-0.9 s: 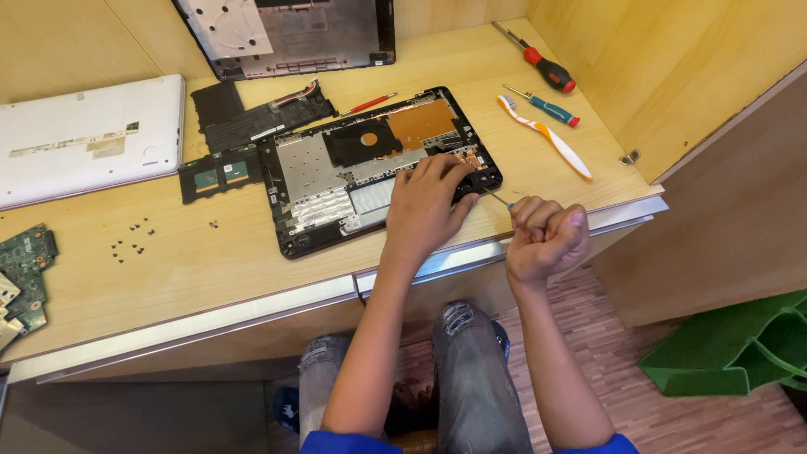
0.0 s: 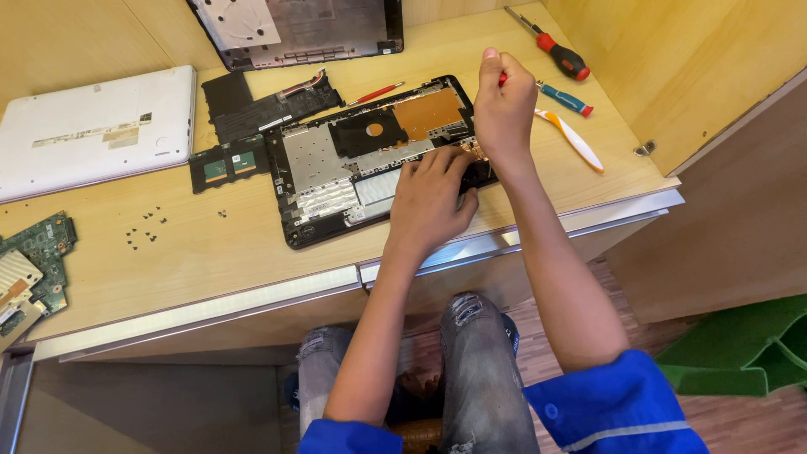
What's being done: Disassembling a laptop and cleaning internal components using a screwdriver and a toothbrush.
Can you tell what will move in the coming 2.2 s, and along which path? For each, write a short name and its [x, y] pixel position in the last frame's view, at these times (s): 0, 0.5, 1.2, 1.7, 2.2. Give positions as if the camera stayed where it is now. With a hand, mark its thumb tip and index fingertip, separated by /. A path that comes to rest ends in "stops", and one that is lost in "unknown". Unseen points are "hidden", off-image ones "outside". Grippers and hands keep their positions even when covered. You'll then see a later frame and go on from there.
small red-handled screwdriver: [499, 98] [519, 142] [520, 196] [515, 137] [471, 107]
left hand: [474, 191]/[472, 157] [473, 187]/[454, 173] stops
right hand: [491, 49]/[499, 92] [546, 71]/[538, 111] [592, 189]/[562, 220] [532, 63]/[537, 104] [455, 69]/[473, 107]

